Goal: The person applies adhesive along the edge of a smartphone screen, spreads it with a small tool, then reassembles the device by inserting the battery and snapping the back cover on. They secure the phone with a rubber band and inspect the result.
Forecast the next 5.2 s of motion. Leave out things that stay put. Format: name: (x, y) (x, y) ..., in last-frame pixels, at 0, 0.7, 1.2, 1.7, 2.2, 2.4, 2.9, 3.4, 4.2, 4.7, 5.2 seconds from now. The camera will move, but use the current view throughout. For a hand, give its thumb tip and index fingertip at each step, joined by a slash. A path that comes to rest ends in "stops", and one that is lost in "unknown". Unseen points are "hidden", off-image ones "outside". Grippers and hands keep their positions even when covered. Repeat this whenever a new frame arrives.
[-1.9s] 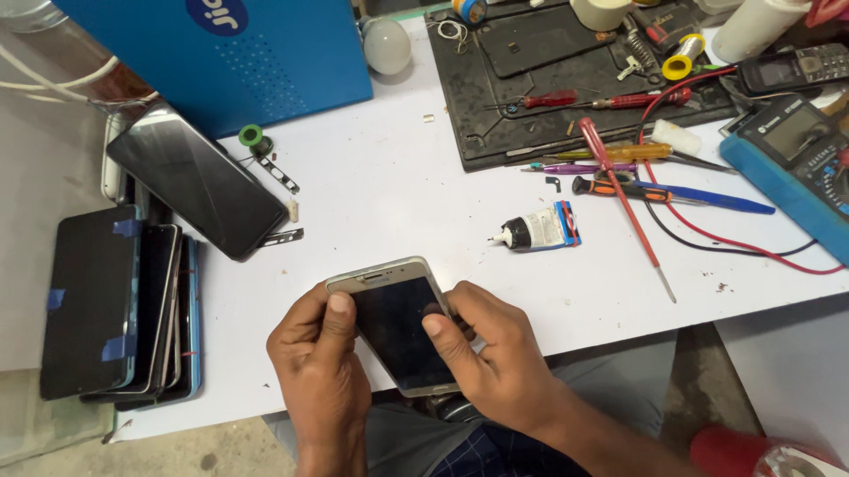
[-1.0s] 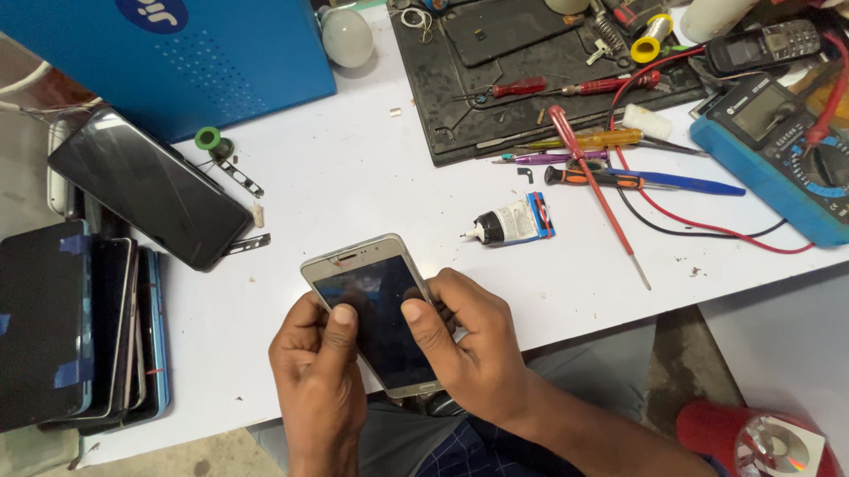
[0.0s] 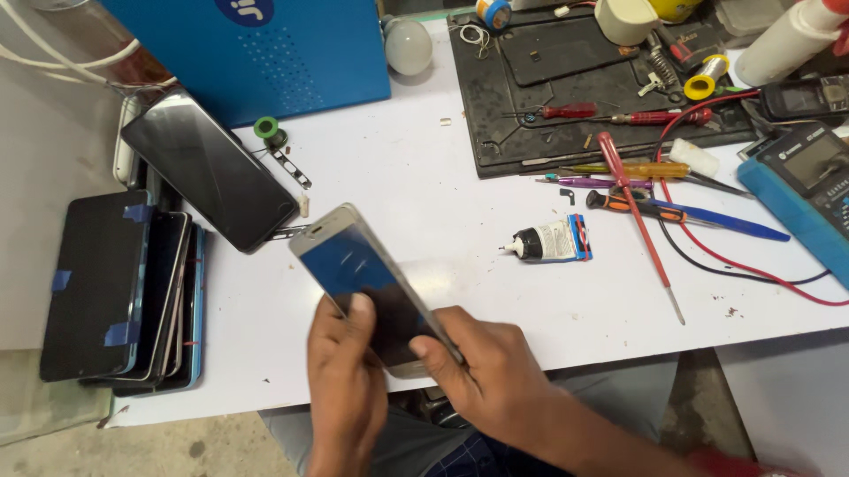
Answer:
gold smartphone: (373, 291) (348, 305) (330, 343) (456, 411) (303, 422) (334, 411) (448, 414) (363, 352) (498, 418) (431, 370) (484, 295)
yellow rubber band: hidden hidden hidden hidden (478, 308) (466, 357) (455, 379) (403, 365) (419, 361) (429, 358) (477, 291)
left hand: (357, 298)/(373, 288) (330, 303)/(349, 285) (314, 302)/(357, 311) (451, 319)/(459, 308) (372, 323)/(393, 345) (392, 313)/(409, 337) (438, 395)/(431, 394) (325, 334)/(344, 327) (456, 436)/(466, 405) (394, 364)/(381, 330) (428, 308)/(440, 262)
right hand: (419, 346)/(428, 335) (486, 56)/(484, 45) (525, 57)/(530, 65) (469, 327)/(466, 329) (600, 289)/(606, 313) (545, 367)/(512, 398) (552, 422)/(501, 293) (586, 449)/outside (486, 436)/(457, 399) (561, 338)/(538, 317) (524, 290)/(521, 283)

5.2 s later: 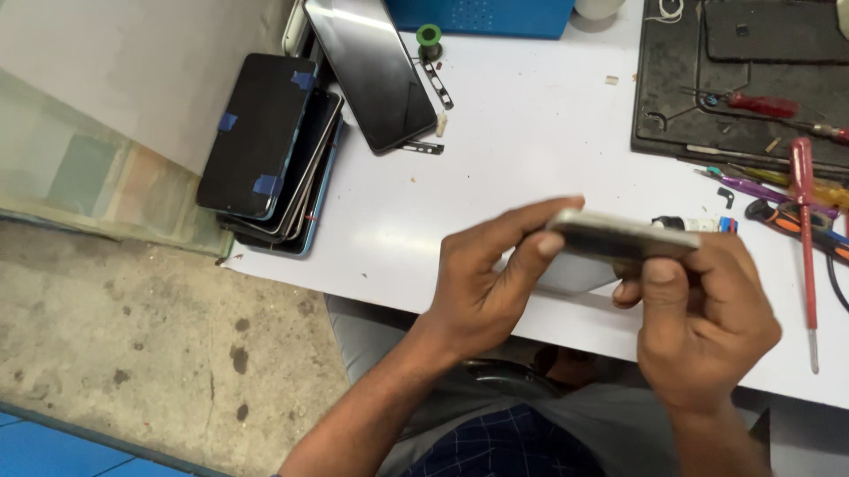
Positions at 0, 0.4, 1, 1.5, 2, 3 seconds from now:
gold smartphone: (610, 252) (581, 255) (569, 260) (549, 270) (516, 251) (517, 241)
yellow rubber band: (604, 246) (564, 258) (554, 268) (548, 274) (516, 263) (513, 248)
left hand: (558, 242)/(574, 206) (527, 252)/(539, 234) (517, 268)/(523, 248) (499, 261)/(503, 242) (479, 270)/(481, 254) (466, 257)/(463, 228)
right hand: (656, 260)/(646, 256) (607, 264)/(606, 256) (597, 280)/(598, 281) (602, 285)/(597, 260) (564, 273)/(564, 269) (577, 269)/(560, 289)

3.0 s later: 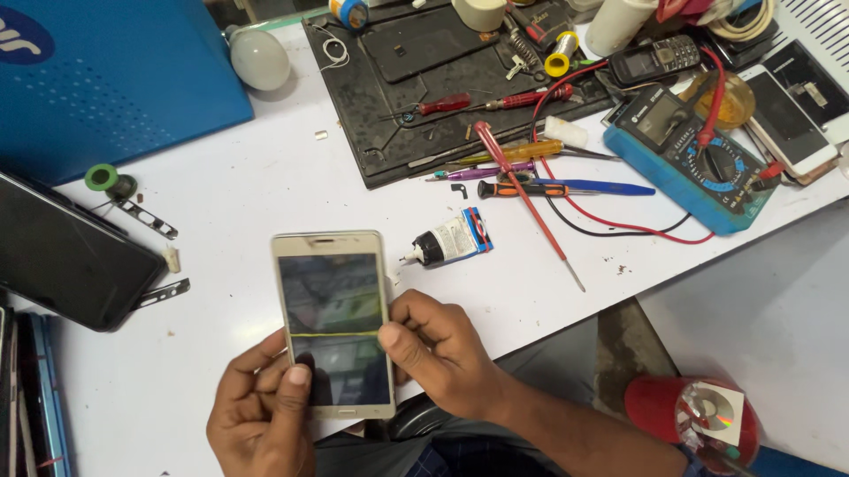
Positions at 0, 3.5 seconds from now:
left hand: (298, 367)/(281, 336) (291, 356)/(286, 360)
right hand: (392, 330)/(395, 350) outside

